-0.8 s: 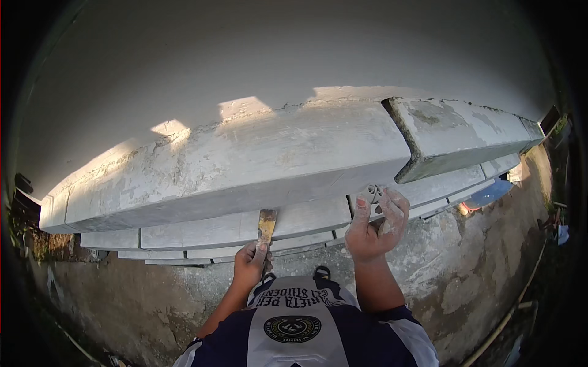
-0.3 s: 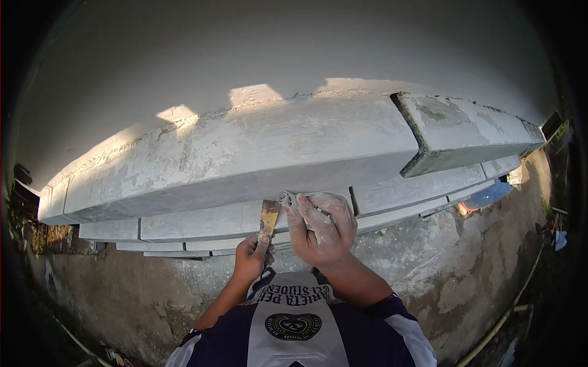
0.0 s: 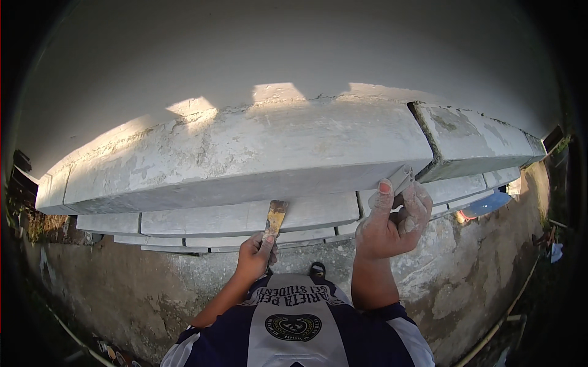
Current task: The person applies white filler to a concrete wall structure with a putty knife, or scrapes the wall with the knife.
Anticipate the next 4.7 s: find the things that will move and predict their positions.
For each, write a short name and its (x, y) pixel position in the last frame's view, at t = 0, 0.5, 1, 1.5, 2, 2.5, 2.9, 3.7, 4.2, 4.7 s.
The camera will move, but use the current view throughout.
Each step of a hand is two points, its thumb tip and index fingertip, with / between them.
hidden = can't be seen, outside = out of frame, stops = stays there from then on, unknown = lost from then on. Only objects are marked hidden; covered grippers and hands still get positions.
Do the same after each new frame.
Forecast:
yellow-stained putty knife: (273, 227) (273, 228) (274, 228) (275, 227) (275, 228) (275, 227) (270, 231) (268, 236) (264, 238) (262, 238)
rolled gray sandpaper: (393, 185) (404, 175) (391, 177) (394, 177) (393, 179) (372, 182) (387, 184) (349, 191) (320, 189) (263, 234)
left hand: (271, 236)/(276, 239) (271, 236)/(277, 240) (271, 236)/(276, 243) (272, 236)/(276, 244) (273, 237)/(277, 244) (273, 236)/(277, 243) (268, 242)/(272, 247) (266, 247)/(269, 251) (263, 247)/(265, 255) (261, 248)/(263, 251)
right hand: (387, 187)/(409, 185) (399, 177)/(417, 176) (369, 182)/(399, 178) (378, 181)/(411, 173) (377, 183)/(403, 180) (353, 187)/(381, 181) (365, 185)/(390, 186) (338, 194)/(359, 188) (298, 199)/(314, 190) (260, 240)/(257, 228)

